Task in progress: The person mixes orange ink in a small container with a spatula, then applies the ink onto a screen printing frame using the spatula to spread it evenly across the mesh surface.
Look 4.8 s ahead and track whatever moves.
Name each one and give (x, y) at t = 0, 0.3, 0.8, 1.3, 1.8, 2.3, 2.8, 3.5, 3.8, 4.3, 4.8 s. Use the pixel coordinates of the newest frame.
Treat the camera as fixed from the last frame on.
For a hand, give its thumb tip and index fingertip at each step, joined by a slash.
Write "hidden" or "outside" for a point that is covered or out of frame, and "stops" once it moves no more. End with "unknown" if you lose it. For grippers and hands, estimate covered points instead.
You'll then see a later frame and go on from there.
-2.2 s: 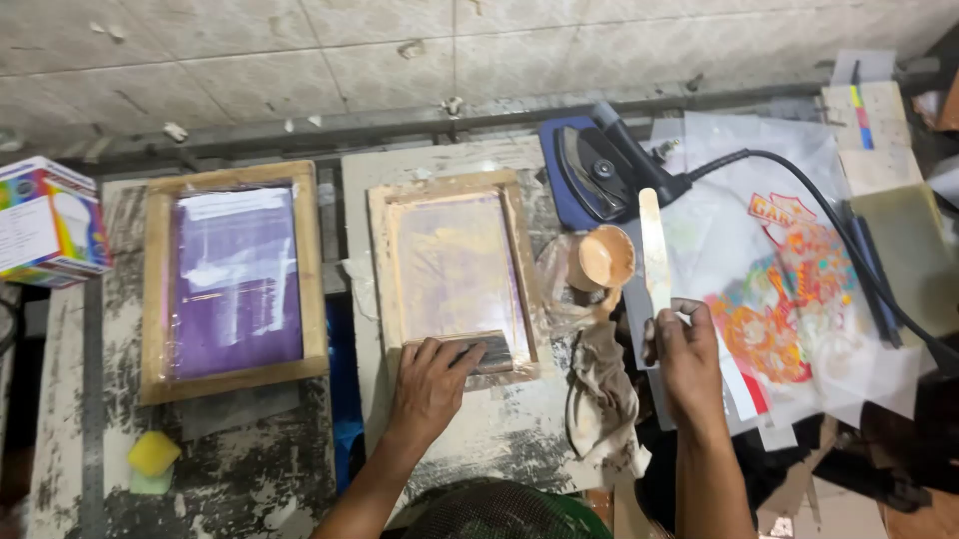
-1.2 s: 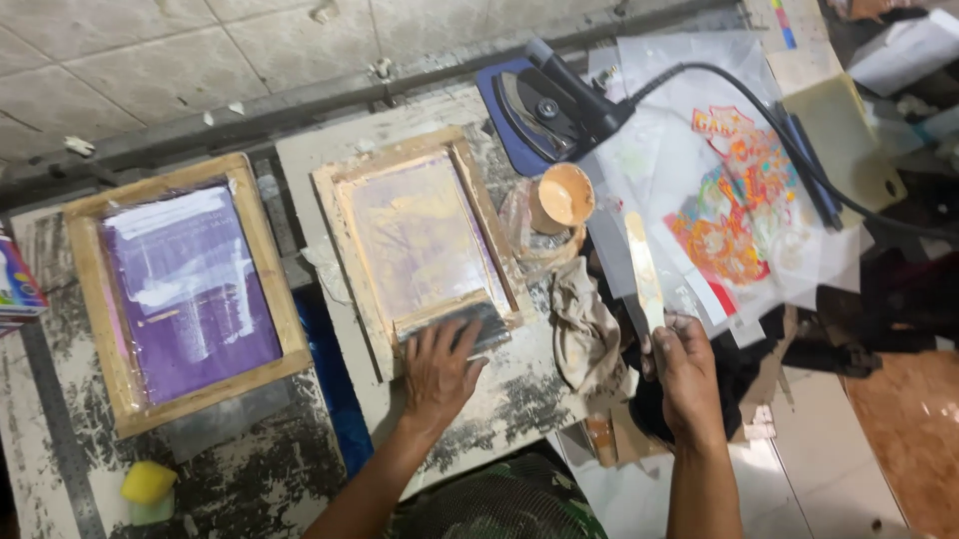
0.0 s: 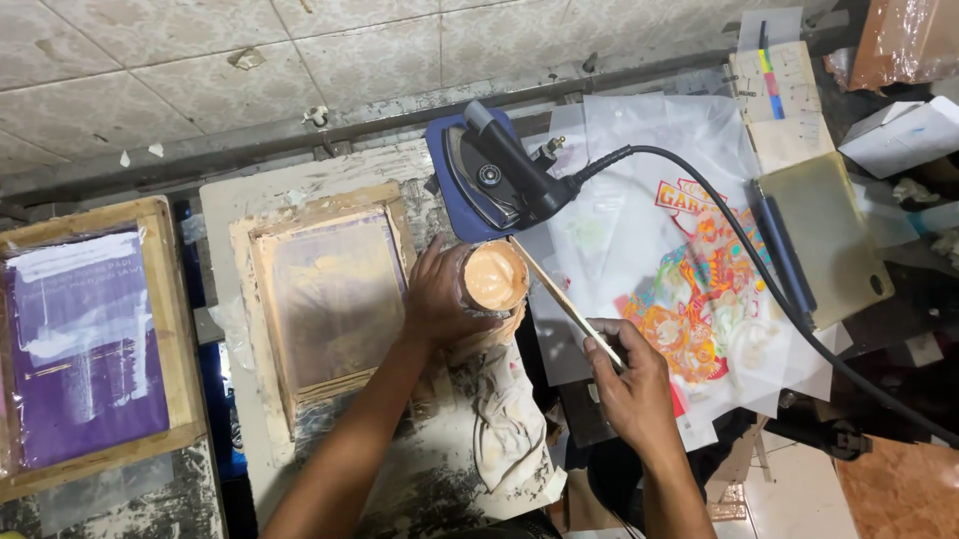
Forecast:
cream-colored spatula: (568, 305) (554, 304) (542, 309) (515, 331) (463, 390) (453, 406) (446, 423) (432, 408) (425, 384) (416, 400) (403, 420)
small cup of orange ink: (493, 280) (495, 279) (491, 269) (490, 307) (462, 336) (454, 356) (442, 366) (425, 331) (421, 328) (425, 337) (425, 344)
left hand: (503, 322)/(470, 247) (505, 312)/(477, 250) (506, 311)/(468, 243) (480, 366)/(461, 286) (455, 410)/(427, 320) (445, 436)/(418, 342) (439, 445)/(411, 353) (416, 397)/(384, 297) (412, 397)/(389, 296) (408, 405)/(388, 307) (405, 420)/(387, 309)
right hand: (591, 345)/(586, 331) (581, 338)/(576, 326) (579, 354)/(570, 321) (531, 358)/(537, 356) (476, 423)/(477, 411) (469, 438)/(464, 423) (463, 463)/(460, 445) (460, 467)/(460, 434) (435, 423)/(437, 396) (433, 448)/(437, 416) (433, 481)/(429, 445)

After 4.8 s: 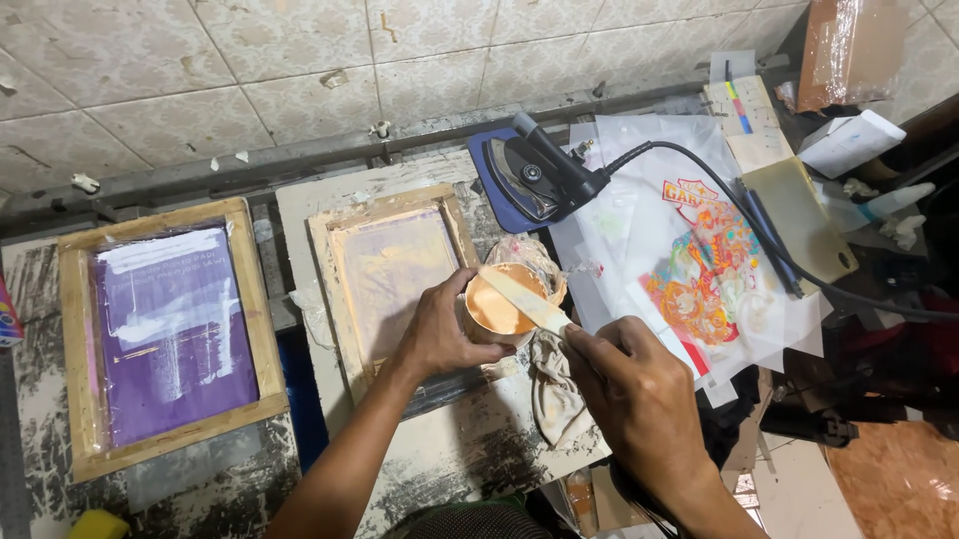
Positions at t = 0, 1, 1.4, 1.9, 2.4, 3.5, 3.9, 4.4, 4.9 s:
cream-colored spatula: (542, 313) (526, 314) (537, 314) (532, 330) (518, 323) (533, 326) (523, 325) (515, 324) (524, 328)
right hand: (571, 357)/(566, 329) (541, 345)/(541, 330) (557, 348)/(556, 330) (552, 367)/(552, 345) (532, 355)/(532, 335) (560, 370)/(558, 347) (540, 357)/(538, 341) (533, 360)/(532, 337) (544, 363)/(542, 340)

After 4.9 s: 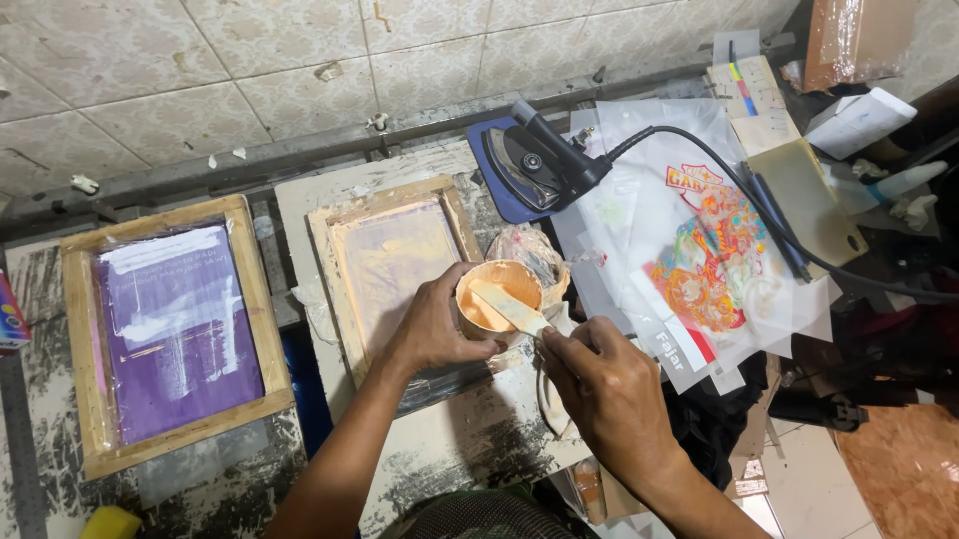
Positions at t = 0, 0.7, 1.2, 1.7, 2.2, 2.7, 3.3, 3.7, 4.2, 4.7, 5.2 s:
cream-colored spatula: (527, 319) (527, 331) (515, 318) (527, 321) (524, 336) (517, 330) (526, 326) (532, 343) (518, 328) (527, 328) (536, 343)
small cup of orange ink: (498, 299) (495, 306) (494, 303) (494, 309) stops
left hand: (497, 343)/(484, 272) (497, 350)/(486, 273) (491, 345)/(482, 269) (486, 351)/(481, 280) (487, 370)/(485, 276) (486, 363)/(485, 278) (487, 366)/(486, 292) (485, 366)/(484, 278) (487, 354)/(483, 275) (486, 358)/(487, 283) (486, 363)/(479, 279)
right hand: (548, 354)/(546, 331) (545, 360)/(546, 345) (536, 353)/(532, 333) (549, 360)/(549, 338) (545, 365)/(545, 352) (536, 360)/(533, 341) (557, 368)/(554, 346) (550, 372)/(550, 362) (538, 358)/(534, 341) (549, 361)/(549, 345) (563, 377)/(557, 358)

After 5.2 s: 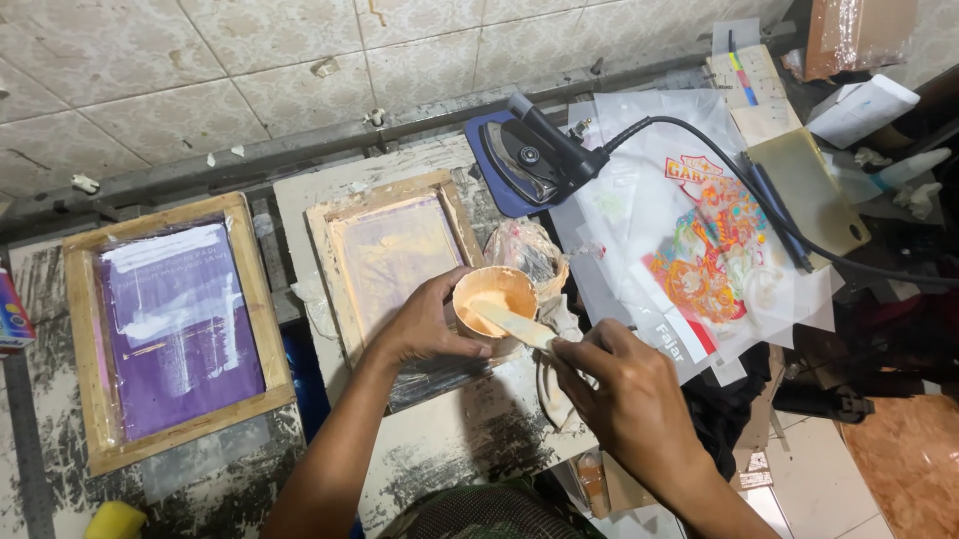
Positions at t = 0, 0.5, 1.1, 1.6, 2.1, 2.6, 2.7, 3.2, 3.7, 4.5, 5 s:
cream-colored spatula: (530, 332) (516, 323) (520, 322) (526, 333) (525, 321) (538, 321) (544, 326) (517, 329) (529, 329) (528, 313) (522, 310)
left hand: (483, 355)/(475, 271) (487, 355)/(476, 271) (487, 361)/(496, 293) (489, 361)/(492, 273) (491, 354)/(480, 266) (487, 357)/(470, 268) (487, 355)/(485, 273) (485, 366)/(492, 275) (485, 373)/(494, 287) (509, 348)/(473, 274) (511, 345)/(474, 277)
right hand: (558, 366)/(552, 347) (537, 352)/(535, 336) (552, 362)/(547, 342) (543, 359)/(545, 347) (549, 355)/(548, 338) (571, 366)/(566, 340) (575, 369)/(571, 343) (539, 353)/(537, 345) (560, 367)/(554, 347) (553, 344)/(551, 333) (541, 338)/(541, 328)

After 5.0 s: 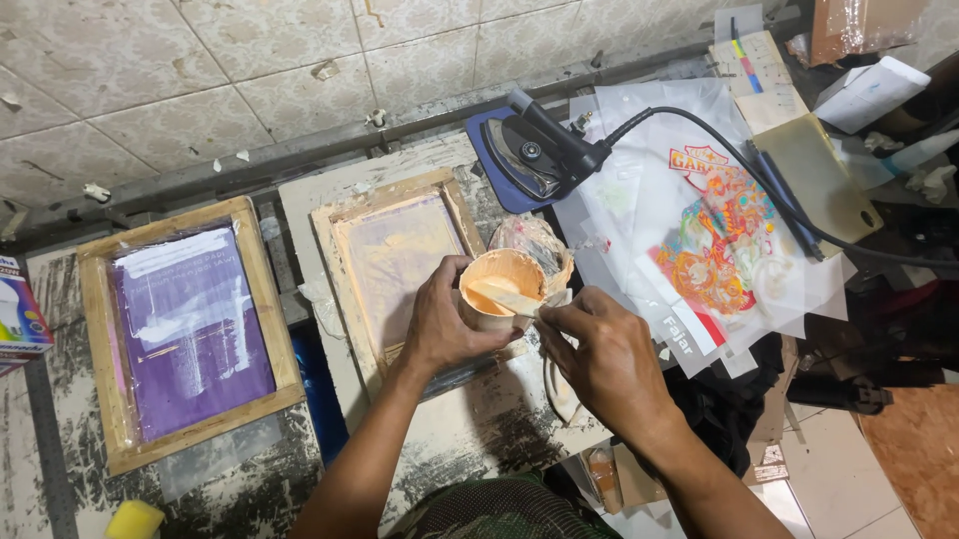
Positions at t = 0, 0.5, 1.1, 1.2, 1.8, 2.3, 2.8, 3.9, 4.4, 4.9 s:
cream-colored spatula: (523, 304) (533, 307) (552, 308) (545, 305) (512, 300) (510, 295) (528, 282) (512, 300) (510, 296) (518, 298)
small cup of orange ink: (501, 289) (500, 294) (490, 288) (491, 285) (492, 286) (491, 285) (483, 290) (483, 286) stops
left hand: (513, 339)/(475, 273) (511, 340)/(473, 275) (510, 329)/(456, 266) (507, 326)/(452, 255) (505, 310)/(461, 272) (512, 310)/(457, 276) (513, 321)/(449, 284) (501, 316)/(445, 278) stops
right hand: (542, 332)/(543, 322) (554, 335)/(550, 320) (582, 345)/(579, 326) (571, 336)/(569, 322) (520, 321)/(520, 317) (527, 318)/(524, 315) (550, 306)/(545, 301) (529, 321)/(527, 316) (531, 323)/(532, 320) (536, 326)/(535, 324)

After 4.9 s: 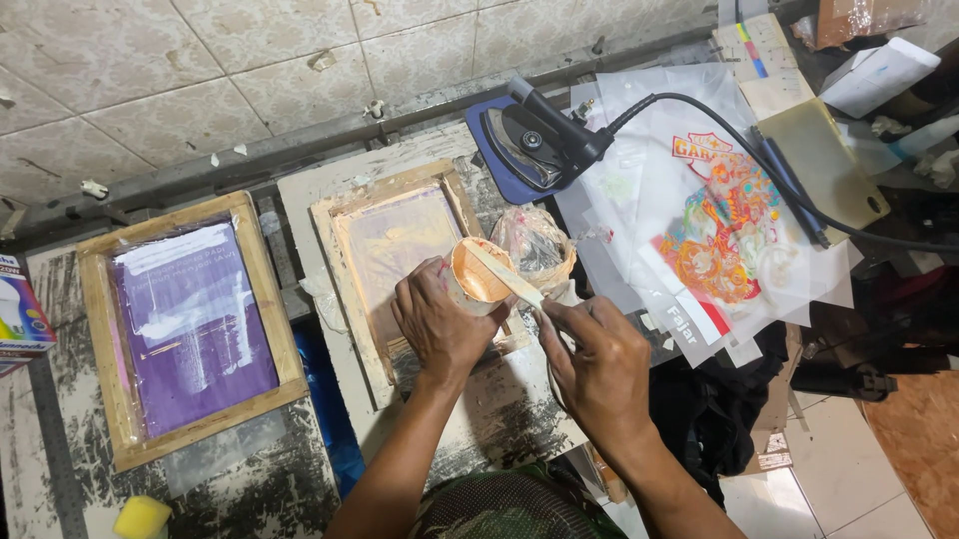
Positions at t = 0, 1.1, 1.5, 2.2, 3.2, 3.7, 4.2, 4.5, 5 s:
cream-colored spatula: (523, 287) (518, 274) (545, 273) (471, 252) (444, 269) (465, 290) (499, 275) (488, 277) (520, 256)
small cup of orange ink: (479, 275) (395, 334) (386, 335) (372, 314) (373, 311) (378, 309) (362, 318) (368, 321) (382, 296)
left hand: (505, 302)/(443, 265) (438, 355)/(351, 323) (430, 356)/(343, 320) (420, 334)/(331, 300) (416, 328)/(335, 301) (418, 328)/(337, 301) (407, 333)/(321, 311) (409, 336)/(321, 310) (430, 314)/(334, 292)
right hand: (542, 315)/(541, 313) (561, 309)/(552, 298) (568, 299)/(563, 311) (489, 271)/(481, 269) (473, 297)/(462, 284) (490, 312)/(484, 313) (536, 288)/(523, 288) (512, 300)/(505, 292) (560, 305)/(554, 271)

